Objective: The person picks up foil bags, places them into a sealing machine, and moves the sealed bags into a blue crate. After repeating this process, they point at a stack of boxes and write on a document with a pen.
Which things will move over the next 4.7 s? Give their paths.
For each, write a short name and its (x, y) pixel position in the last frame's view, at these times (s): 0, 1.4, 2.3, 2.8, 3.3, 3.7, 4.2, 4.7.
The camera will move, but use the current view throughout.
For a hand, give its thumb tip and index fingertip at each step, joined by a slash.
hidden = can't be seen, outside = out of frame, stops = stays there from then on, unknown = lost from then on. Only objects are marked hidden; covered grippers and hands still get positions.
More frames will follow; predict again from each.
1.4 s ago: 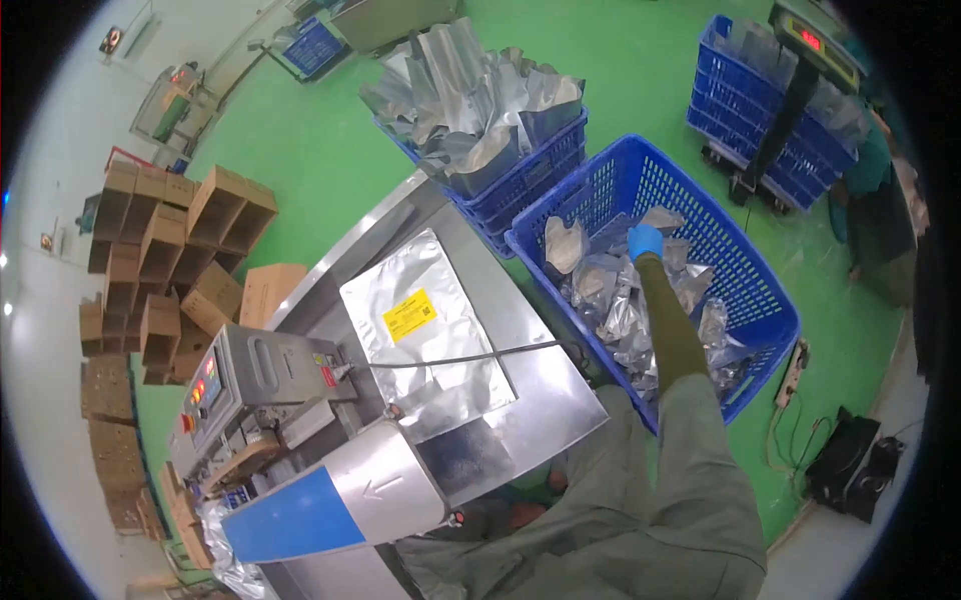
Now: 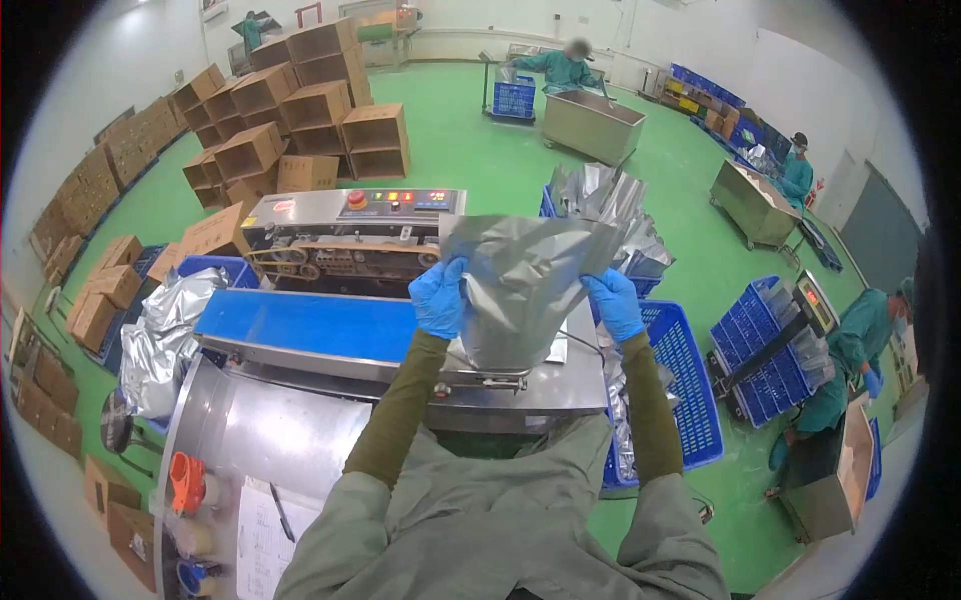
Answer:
silver foil bag: (522, 288) (413, 325) (256, 309) (195, 310) (122, 214) hidden hidden hidden
silver foil bag: (656, 396) (656, 396) (656, 396) (656, 396) (656, 396) (656, 396) (656, 396) (642, 377)
left hand: (461, 258)/(463, 260) (359, 276)/(362, 293) (228, 327)/(236, 320) (183, 323)/(168, 338) (102, 222)/(86, 265) (266, 328)/(270, 317) (358, 351)/(365, 350) (387, 360)/(381, 364)
right hand: (582, 282)/(580, 273) (479, 287)/(470, 303) (595, 431)/(594, 443) (579, 444)/(577, 430) (574, 438)/(577, 431) (586, 430)/(587, 443) (642, 395)/(642, 401) (634, 374)/(635, 382)

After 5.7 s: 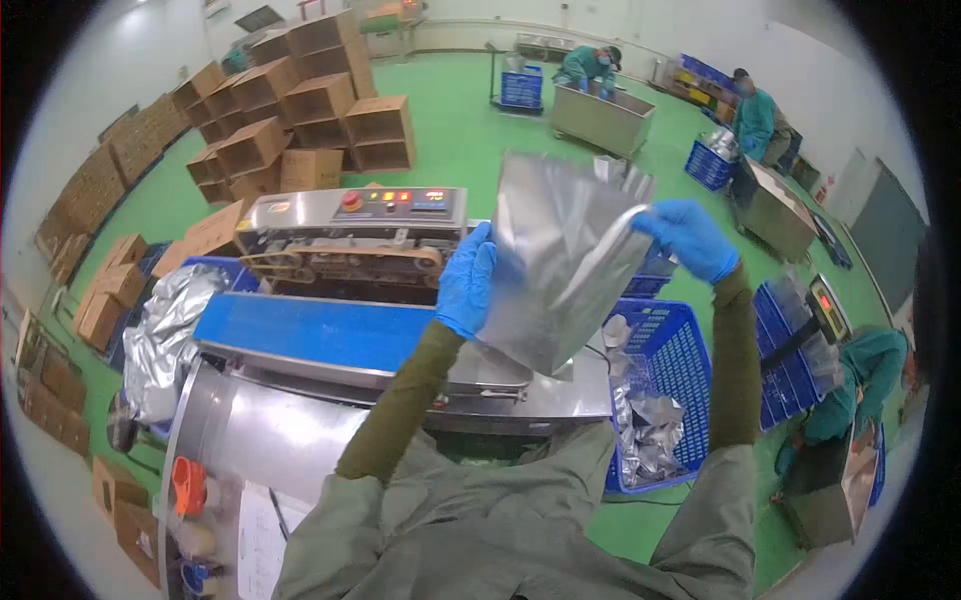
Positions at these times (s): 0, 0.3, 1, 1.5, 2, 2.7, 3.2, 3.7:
silver foil bag: (559, 258) (541, 283) (510, 290) (484, 343) (387, 339) (268, 316) (209, 313) (79, 324)
left hand: (489, 252)/(484, 230) (479, 271)/(477, 272) (455, 258)/(468, 272) (438, 288)/(444, 304) (290, 342)/(277, 330) (230, 350)/(252, 341) (184, 336)/(203, 328) (87, 334)/(65, 351)
right hand: (644, 220)/(641, 227) (601, 290)/(597, 282) (570, 272)/(557, 280) (528, 298)/(526, 314) (542, 362)/(523, 365) (578, 434)/(580, 449) (566, 438)/(569, 453) (567, 438)/(572, 452)

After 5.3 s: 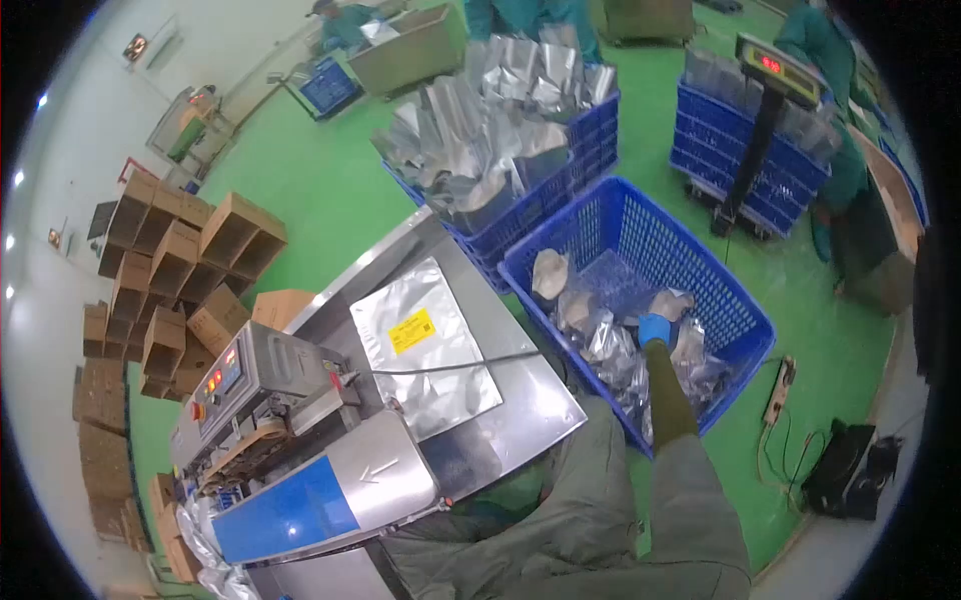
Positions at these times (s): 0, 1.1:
silver foil bag: (664, 313) (273, 500)
left hand: (282, 599)/(287, 597) (247, 508)/(240, 497)
right hand: (643, 314)/(647, 317) (295, 472)/(279, 449)

